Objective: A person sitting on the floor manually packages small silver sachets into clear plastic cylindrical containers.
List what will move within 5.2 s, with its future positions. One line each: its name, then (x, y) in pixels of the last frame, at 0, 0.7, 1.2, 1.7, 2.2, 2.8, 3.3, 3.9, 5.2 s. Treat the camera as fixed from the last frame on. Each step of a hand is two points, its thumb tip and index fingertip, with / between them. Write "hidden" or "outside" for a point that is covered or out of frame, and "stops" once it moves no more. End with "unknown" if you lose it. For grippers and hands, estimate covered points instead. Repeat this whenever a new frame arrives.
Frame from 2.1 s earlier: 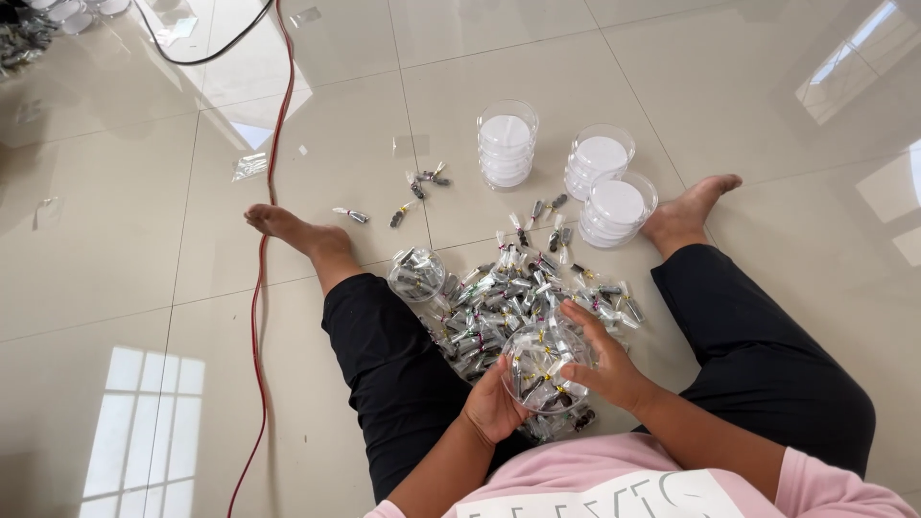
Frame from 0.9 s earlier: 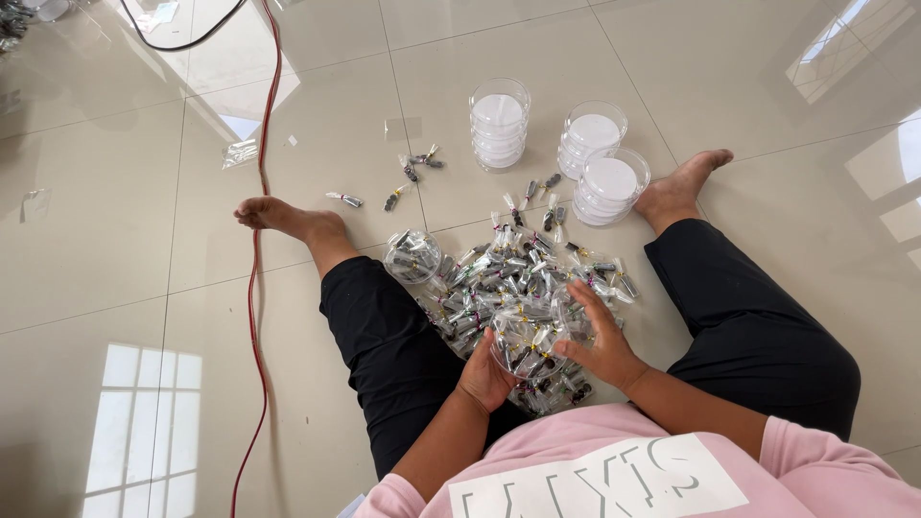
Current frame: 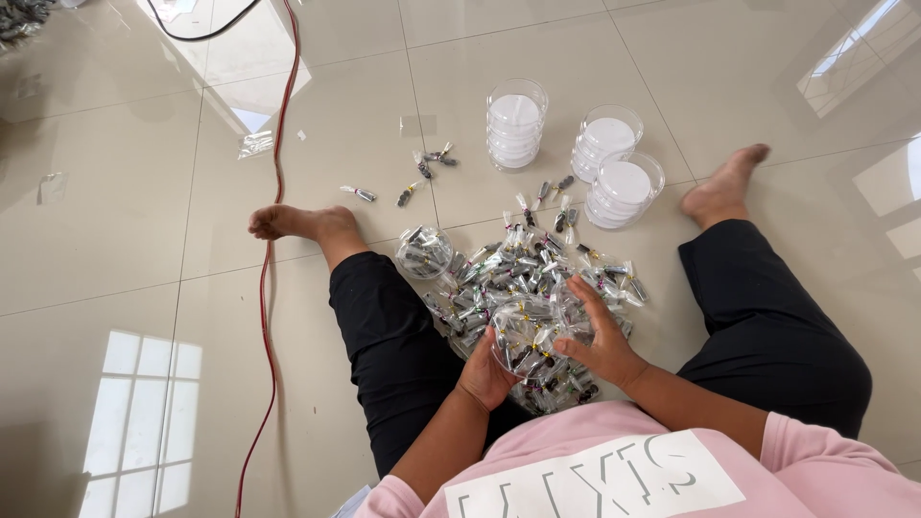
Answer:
clear round plastic container filled with sachets: (524, 338) (532, 345) (538, 352) (534, 357) (571, 337) (569, 333) (568, 332) (564, 334) (563, 338)
clear round plastic lid: (568, 311) (564, 320) (551, 338) (543, 349) (580, 332) (577, 326) (576, 325) (572, 327) (571, 332)
left hand: (486, 323)/(518, 324) (486, 323)/(530, 325) (497, 333)/(541, 338) (493, 336)/(533, 336) (541, 308)/(586, 314) (524, 309)/(572, 312) stops
right hand: (553, 341)/(568, 279) (551, 356)/(562, 278) (541, 385)/(536, 300) (535, 398)/(522, 314) (563, 387)/(561, 304) (559, 386)/(550, 307) (557, 384)/(550, 309) (553, 385)/(547, 305) (549, 389)/(543, 312)

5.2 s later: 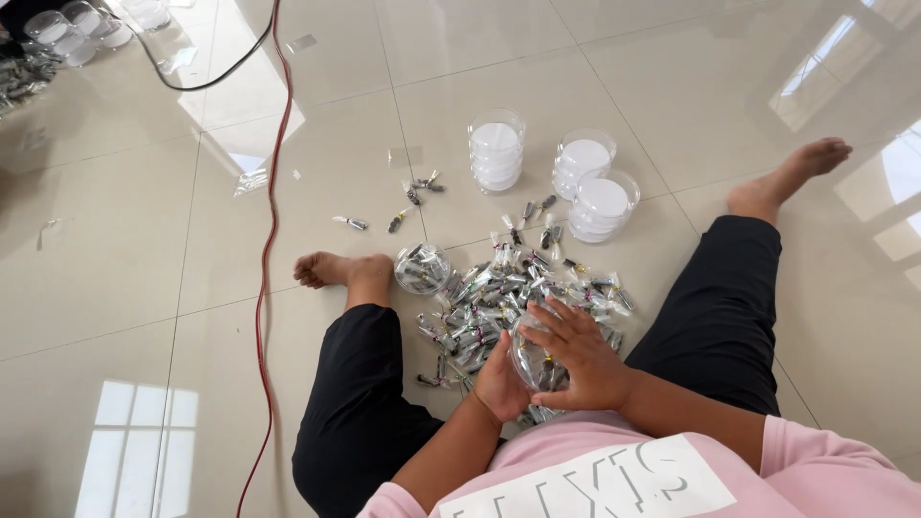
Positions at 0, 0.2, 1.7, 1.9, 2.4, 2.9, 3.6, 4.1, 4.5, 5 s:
clear round plastic container filled with sachets: (540, 354) (539, 356) (535, 357) (537, 356) (533, 354) (534, 347) (533, 359) (514, 349) (515, 351) (520, 367)
clear round plastic lid: (547, 348) (546, 350) (542, 351) (544, 351) (540, 349) (542, 343) (538, 353) (521, 345) (522, 347) (524, 361)
left hand: (498, 326)/(547, 326) (499, 328)/(547, 329) (495, 330)/(545, 332) (498, 333)/(545, 333) (492, 328)/(544, 330) (498, 332)/(546, 326) (491, 329)/(541, 330) (473, 333)/(519, 321) (478, 334)/(519, 324) (479, 334)/(527, 331)
right hand: (529, 406)/(518, 330) (530, 404)/(519, 329) (527, 405)/(520, 326) (527, 404)/(521, 325) (525, 408)/(517, 329) (522, 392)/(523, 312) (525, 410)/(511, 331) (503, 387)/(495, 320) (507, 389)/(497, 321) (526, 419)/(492, 357)

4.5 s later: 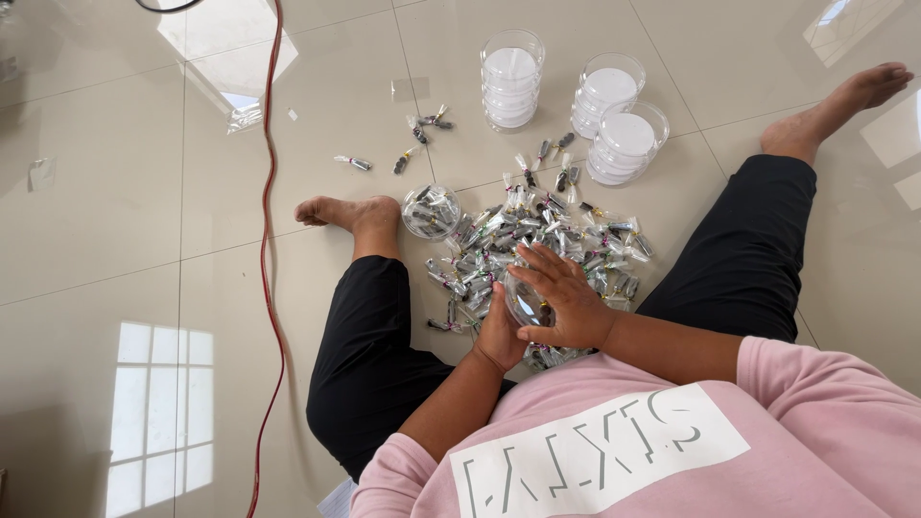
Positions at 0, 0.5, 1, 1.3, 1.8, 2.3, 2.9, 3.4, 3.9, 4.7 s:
clear round plastic container filled with sachets: (528, 299) (533, 316) (510, 305) (503, 285) (517, 303) (518, 311) (501, 286) (514, 287) (513, 306) (510, 291)
clear round plastic lid: (535, 295) (537, 310) (514, 299) (510, 280) (522, 298) (523, 304) (511, 283) (524, 283) (519, 301) (518, 286)
left hand: (489, 282)/(532, 272) (490, 281)/(540, 279) (469, 277)/(519, 266) (466, 283)/(512, 265) (463, 275)/(528, 266) (472, 274)/(527, 268) (523, 297)/(499, 252) (504, 315)/(478, 256) (464, 269)/(527, 267) (475, 283)/(503, 259)
right hand: (518, 337)/(510, 268) (537, 366)/(505, 305) (511, 351)/(482, 290) (490, 320)/(487, 250) (518, 348)/(494, 281) (517, 356)/(491, 295) (497, 311)/(506, 244) (512, 293)/(519, 236) (506, 349)/(489, 277) (501, 313)/(509, 237)

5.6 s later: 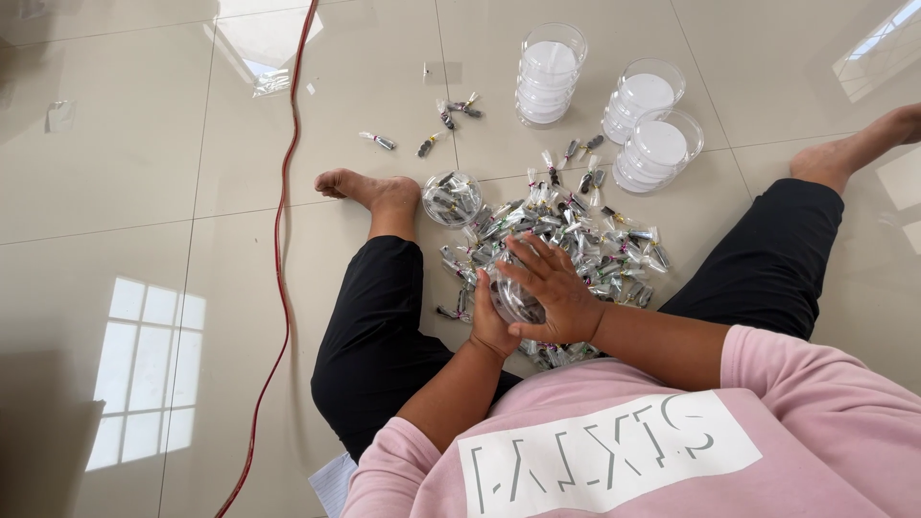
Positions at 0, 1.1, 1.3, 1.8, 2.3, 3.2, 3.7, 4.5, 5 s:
clear round plastic container filled with sachets: (517, 295) (525, 269) (523, 275) (531, 286) (551, 286) (532, 289) (535, 270) (530, 288) (527, 268)
clear round plastic lid: (522, 291) (534, 266) (532, 271) (539, 281) (561, 285) (539, 285) (544, 266) (537, 283) (537, 267)
left hand: (470, 265)/(526, 257) (528, 296)/(509, 244) (535, 258)/(534, 246) (491, 260)/(545, 258) (559, 297)/(534, 246) (496, 266)/(544, 263) (544, 285)/(518, 240) (487, 264)/(538, 258) (520, 273)/(509, 235)
right hand: (508, 333)/(496, 264) (524, 257)/(540, 227) (521, 288)/(534, 229) (519, 314)/(523, 244) (566, 248)/(551, 240) (515, 319)/(519, 244) (546, 257)/(550, 232) (516, 326)/(516, 246) (531, 272)/(543, 229)

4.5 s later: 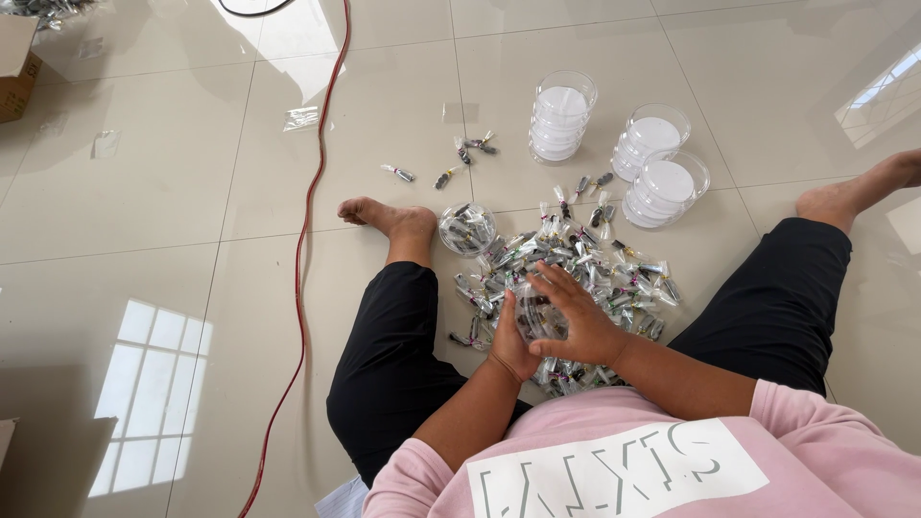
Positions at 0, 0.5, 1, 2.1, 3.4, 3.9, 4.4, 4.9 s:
clear round plastic container filled with sachets: (538, 314) (536, 295) (538, 311) (542, 306) (541, 300) (541, 314) stops
left hand: (497, 289)/(546, 285) (530, 298)/(518, 262) (501, 285)/(545, 283) (514, 293)/(530, 271) (527, 295)/(526, 262) (508, 290)/(542, 282) (524, 296)/(528, 271) (503, 290)/(543, 279)
right hand: (525, 350)/(526, 272) (540, 298)/(552, 258) (528, 345)/(533, 267) (530, 331)/(545, 258) (542, 296)/(555, 256) (529, 346)/(539, 266) (539, 303)/(554, 261) (526, 334)/(535, 265)

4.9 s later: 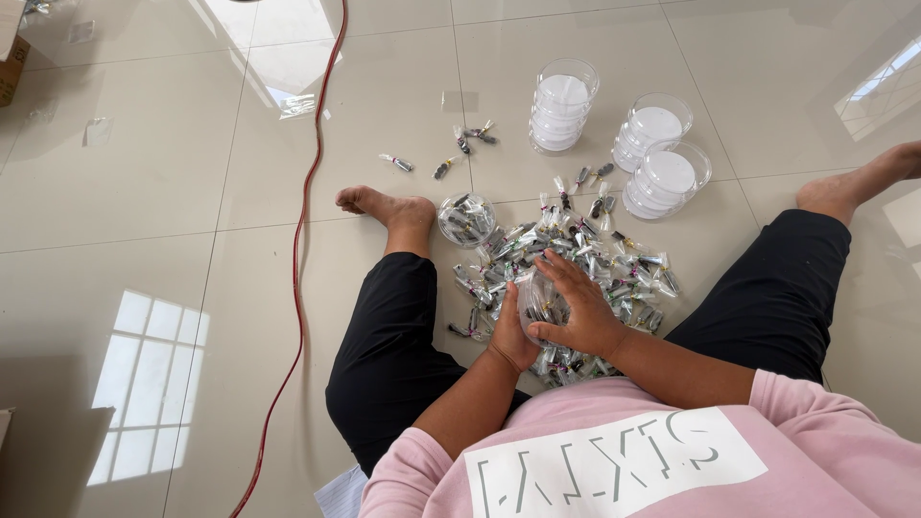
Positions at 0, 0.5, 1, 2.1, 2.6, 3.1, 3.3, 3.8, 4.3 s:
right hand: (525, 328)/(534, 258) (527, 327)/(535, 261) (527, 330)/(534, 263) (528, 340)/(529, 269) (528, 343)/(527, 272) (531, 342)/(529, 269) (529, 361)/(515, 289) (530, 351)/(520, 282) (530, 347)/(520, 277)

